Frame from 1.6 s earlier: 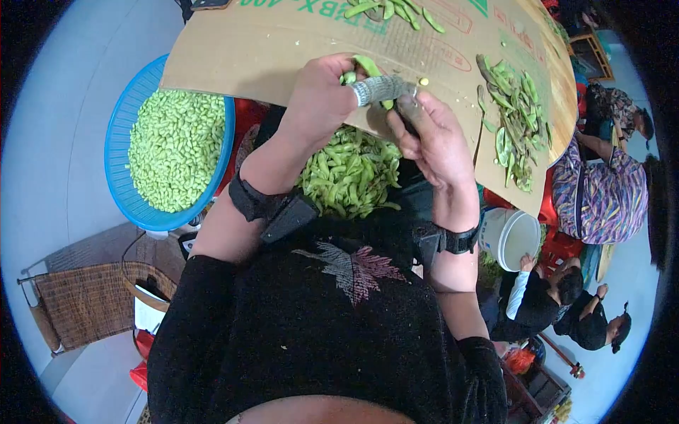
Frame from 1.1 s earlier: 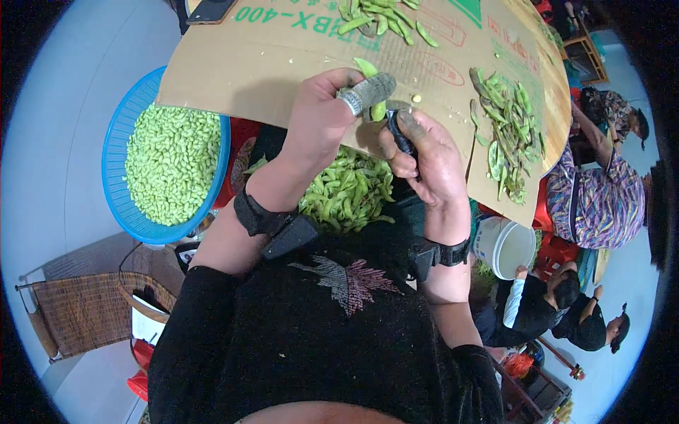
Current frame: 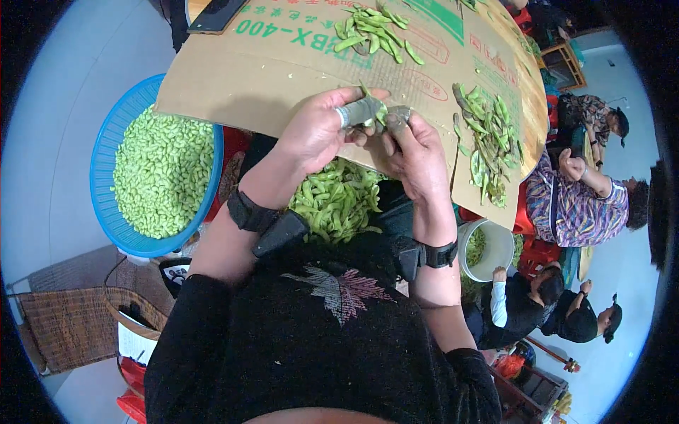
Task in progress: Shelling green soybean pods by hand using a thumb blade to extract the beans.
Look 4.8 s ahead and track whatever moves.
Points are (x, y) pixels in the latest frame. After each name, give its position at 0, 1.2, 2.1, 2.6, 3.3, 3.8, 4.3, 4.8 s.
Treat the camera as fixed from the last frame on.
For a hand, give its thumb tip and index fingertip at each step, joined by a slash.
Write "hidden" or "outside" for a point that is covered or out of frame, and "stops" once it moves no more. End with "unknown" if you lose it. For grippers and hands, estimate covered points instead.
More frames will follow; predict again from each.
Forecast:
small black-handled blade: (395, 136) (392, 126) (404, 103) (379, 122) (388, 131) (400, 124) (389, 106) (420, 61)
green soybean pod: (376, 111) (376, 154) hidden hidden hidden hidden hidden hidden
green soybean pod: hidden hidden (379, 105) (362, 106) (360, 107) (376, 108) (362, 151) hidden
handful of shelled soybeans: hidden hidden hidden hidden (345, 106) (346, 101) (333, 102) (321, 104)
left hand: (366, 110)/(383, 101) (304, 75)/(314, 71) (370, 96)/(371, 84) (354, 99)/(353, 87) (368, 120)/(369, 108) (365, 119)/(385, 90) (365, 136)/(384, 116) (322, 92)/(334, 83)
right hand: (390, 120)/(385, 133) (388, 128)/(374, 136) (391, 103)/(384, 109) (376, 120)/(367, 132) (373, 129)/(365, 131) (400, 106)/(390, 114) (381, 110)/(377, 99) (404, 62)/(408, 53)

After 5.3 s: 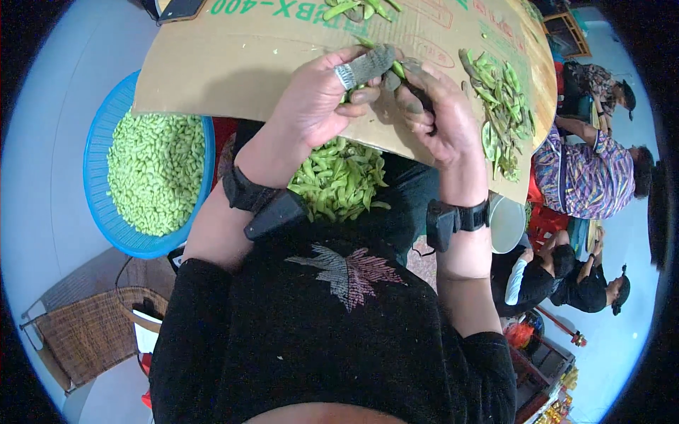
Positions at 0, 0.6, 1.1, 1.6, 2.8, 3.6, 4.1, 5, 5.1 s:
small black-handled blade: (418, 95) (397, 115) (409, 115) (417, 86) (422, 60) (399, 127) (447, 59) (398, 102) (396, 101)
green soybean pod: (388, 61) (366, 68) (376, 67) (395, 93) hidden hidden hidden hidden hidden
green soybean pod: hidden hidden hidden hidden (400, 75) (369, 76) hidden hidden hidden
green soybean pod: hidden hidden hidden hidden hidden (426, 56) (419, 44) (380, 88) (379, 87)
handful of shelled soybeans: hidden hidden (344, 80) (355, 89) hidden (349, 78) (345, 77) (353, 113) (351, 114)
left hand: (367, 60)/(391, 55) (355, 68)/(368, 62) (371, 88)/(380, 63) (387, 102)/(397, 66) (340, 95)/(345, 68) (373, 87)/(384, 70) (351, 45)/(364, 47) (360, 125)/(378, 115) (360, 125)/(376, 116)
right hand: (409, 68)/(396, 77) (393, 88)/(376, 94) (404, 91)/(391, 93) (396, 84)/(394, 84) (416, 63)/(417, 49) (409, 71)/(401, 77) (437, 61)/(439, 61) (384, 98)/(397, 93) (386, 97)/(397, 93)

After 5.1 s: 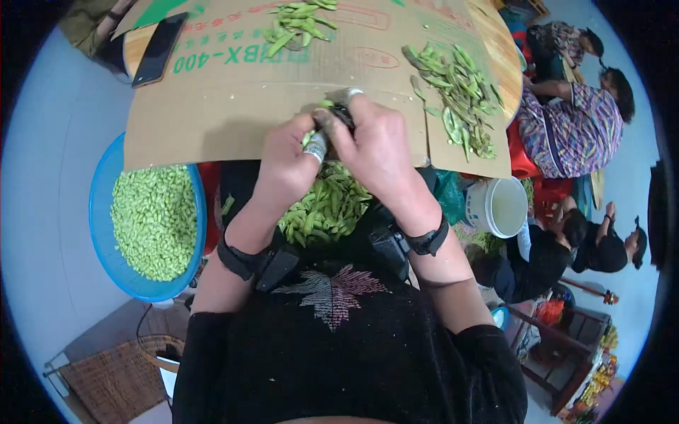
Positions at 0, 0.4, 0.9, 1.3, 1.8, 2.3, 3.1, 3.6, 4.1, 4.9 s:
small black-handled blade: (342, 116) (341, 51) (327, 64) (349, 113) (347, 138) (324, 122) (374, 74) (346, 129) (338, 126) (350, 58)
green soybean pod: hidden hidden (297, 72) (319, 110) (323, 117) (292, 101) (326, 155) hidden hidden hidden
green soybean pod: hidden hidden hidden hidden hidden hidden (340, 69) (324, 106) (323, 113) hidden
handful of shelled soybeans: (308, 138) (124, 185) hidden hidden hidden hidden hidden hidden hidden hidden
left hand: (318, 146)/(331, 134) (133, 187)/(128, 173) (224, 143)/(221, 116) (312, 119)/(317, 110) (310, 117)/(320, 104) (295, 125)/(299, 91) (304, 135)/(325, 86) (312, 109)/(323, 85) (309, 103)/(315, 90) (291, 126)/(305, 98)
right hand: (330, 115)/(342, 108) (327, 61)/(326, 49) (321, 74)/(331, 70) (349, 108)/(336, 113) (343, 119)/(329, 128) (324, 104)/(321, 119) (353, 82)/(356, 84) (351, 112)/(335, 123) (337, 107)/(330, 121) (339, 65)/(355, 61)

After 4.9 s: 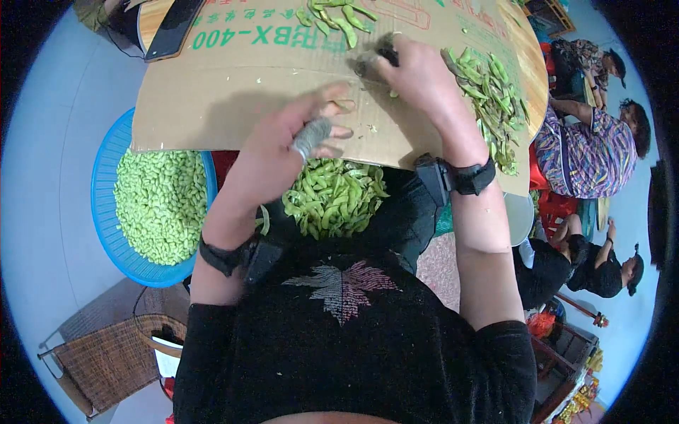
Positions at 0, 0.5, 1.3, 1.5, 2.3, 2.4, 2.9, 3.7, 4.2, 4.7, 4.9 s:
small black-handled blade: (388, 53) (397, 96) (395, 136) (400, 128) (403, 40) (365, 23) (397, 93) (383, 140) (391, 96) (381, 76) (385, 71)
green soybean pod: (364, 64) (365, 78) (377, 106) (368, 101) hidden hidden hidden hidden hidden hidden hidden
green soybean pod: hidden hidden hidden hidden (348, 32) (344, 38) (368, 101) (361, 105) (358, 70) (341, 72) (373, 84)
handful of shelled soybeans: hidden hidden (353, 128) (345, 111) (340, 108) (340, 108) (337, 107) (339, 92) (341, 84) hidden hidden
left hand: (327, 120)/(343, 91) (354, 93)/(367, 78) (356, 100)/(370, 102) (370, 114)/(371, 101) (305, 98)/(321, 73) (307, 103)/(324, 74) (359, 110)/(366, 80) (352, 102)/(367, 87) (360, 84)/(360, 68) (340, 77)/(338, 56) (366, 99)/(365, 57)
right hand: (377, 60)/(392, 57) (387, 93)/(384, 103) (393, 120)/(382, 128) (388, 121)/(388, 120) (387, 42)/(401, 42) (358, 34)/(377, 32) (375, 93)/(377, 103) (380, 112)/(364, 128) (386, 87)/(385, 95) (376, 73)/(375, 74) (378, 66)/(370, 68)

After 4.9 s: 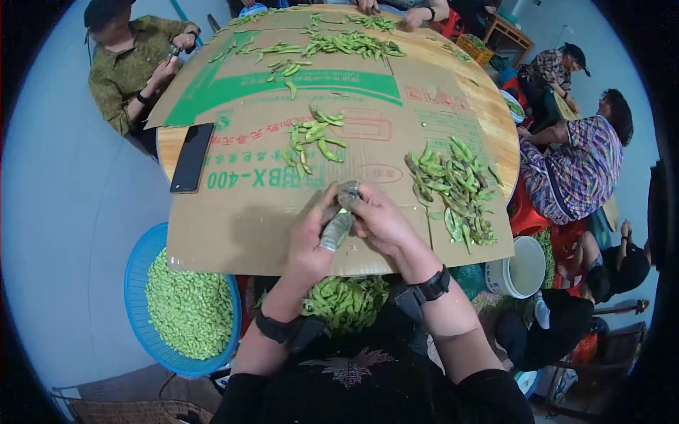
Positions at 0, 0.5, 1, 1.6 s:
green soybean pod: (345, 211) (357, 230) (339, 227) (328, 226)
left hand: (340, 226)/(335, 190) (341, 244)/(346, 208) (329, 241)/(328, 219) (269, 218)/(278, 212)
right hand: (346, 195)/(340, 197) (349, 207)/(345, 204) (344, 197)/(338, 199) (315, 162)/(323, 153)

